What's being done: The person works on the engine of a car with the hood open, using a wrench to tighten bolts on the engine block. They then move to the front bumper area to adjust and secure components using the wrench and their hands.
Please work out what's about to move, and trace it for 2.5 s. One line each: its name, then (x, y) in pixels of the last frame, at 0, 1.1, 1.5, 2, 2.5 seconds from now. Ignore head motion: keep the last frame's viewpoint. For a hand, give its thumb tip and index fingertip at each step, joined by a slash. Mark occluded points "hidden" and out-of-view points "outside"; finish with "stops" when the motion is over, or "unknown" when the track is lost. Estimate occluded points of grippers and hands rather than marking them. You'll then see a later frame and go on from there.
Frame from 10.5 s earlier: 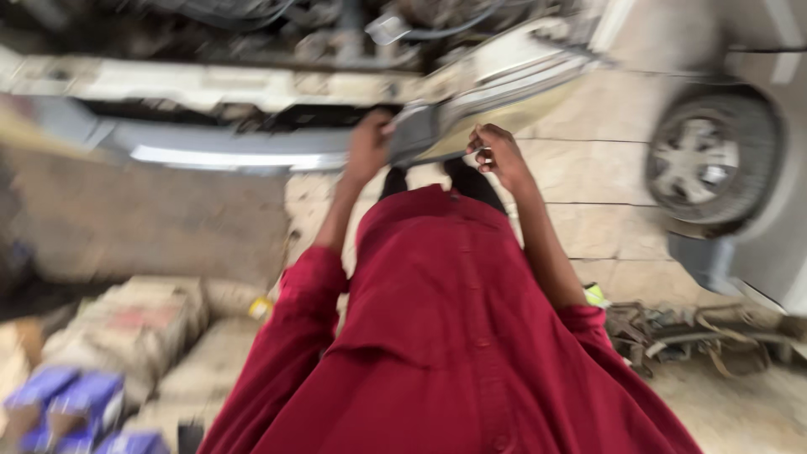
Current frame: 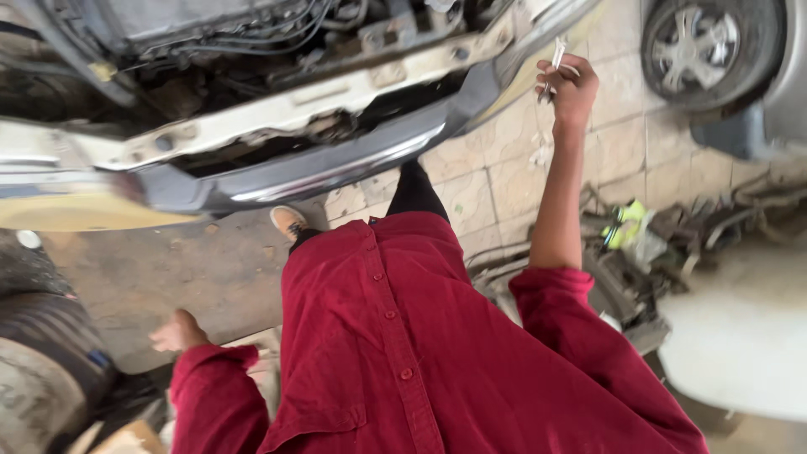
small steel wrench: (552, 69) (556, 9) (564, 1) stops
left hand: (175, 308)/(137, 341) (321, 222)/(302, 222) (340, 221)/(330, 221) (401, 249)/(396, 249) (418, 268)/(412, 264)
right hand: (547, 67)/(554, 52) (552, 20)/(553, 7) (571, 33)/(568, 22) outside outside

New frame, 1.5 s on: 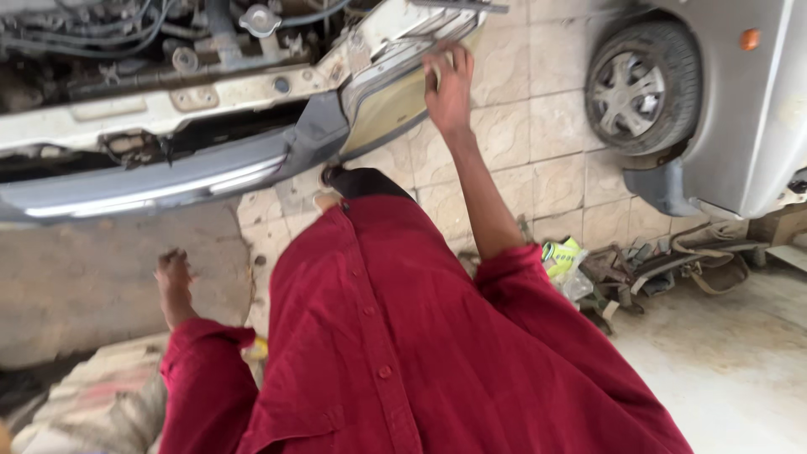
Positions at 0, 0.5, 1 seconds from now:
left hand: (187, 238)/(182, 236) (268, 271)/(268, 270) (278, 294)/(279, 288)
right hand: (433, 70)/(425, 58) (492, 38)/(484, 25) outside

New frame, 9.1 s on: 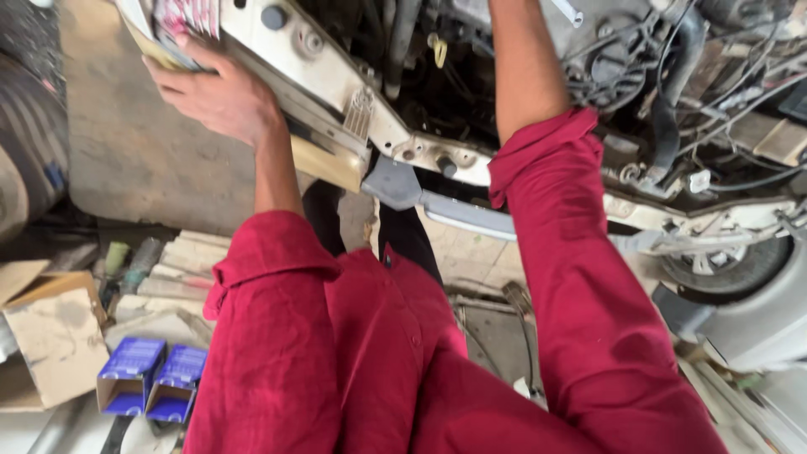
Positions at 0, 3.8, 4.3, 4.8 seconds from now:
left hand: (178, 36)/(139, 54) (170, 26)/(129, 49) (177, 31)/(134, 54) (165, 23)/(119, 49)

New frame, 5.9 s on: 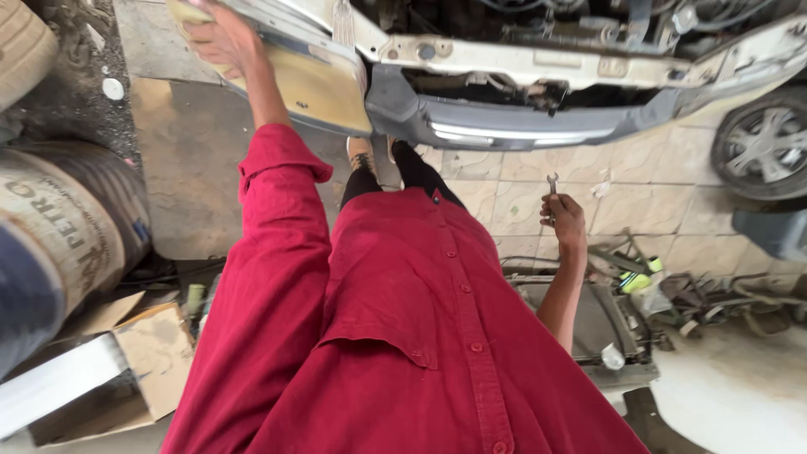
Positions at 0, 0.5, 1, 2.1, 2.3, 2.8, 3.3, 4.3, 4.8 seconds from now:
open-ended steel wrench: (552, 195) (559, 129) (514, 143) (547, 121) (548, 120) (546, 128) (531, 116) (483, 143) (472, 153)
left hand: outside/(154, 14) (257, 148)/(229, 142) (387, 82)/(376, 61) (420, 53)/(418, 34) (428, 49)/(424, 31) (435, 46)/(432, 27) (438, 66)/(430, 14) (369, 60)/(360, 30) unknown
right hand: (552, 192)/(542, 195) (547, 134)/(546, 127) (510, 143)/(505, 142) (547, 118)/(540, 126) (551, 114)/(539, 122) (542, 120)/(529, 131) (527, 116)/(518, 125) (478, 143)/(472, 147) (474, 157)/(467, 161)

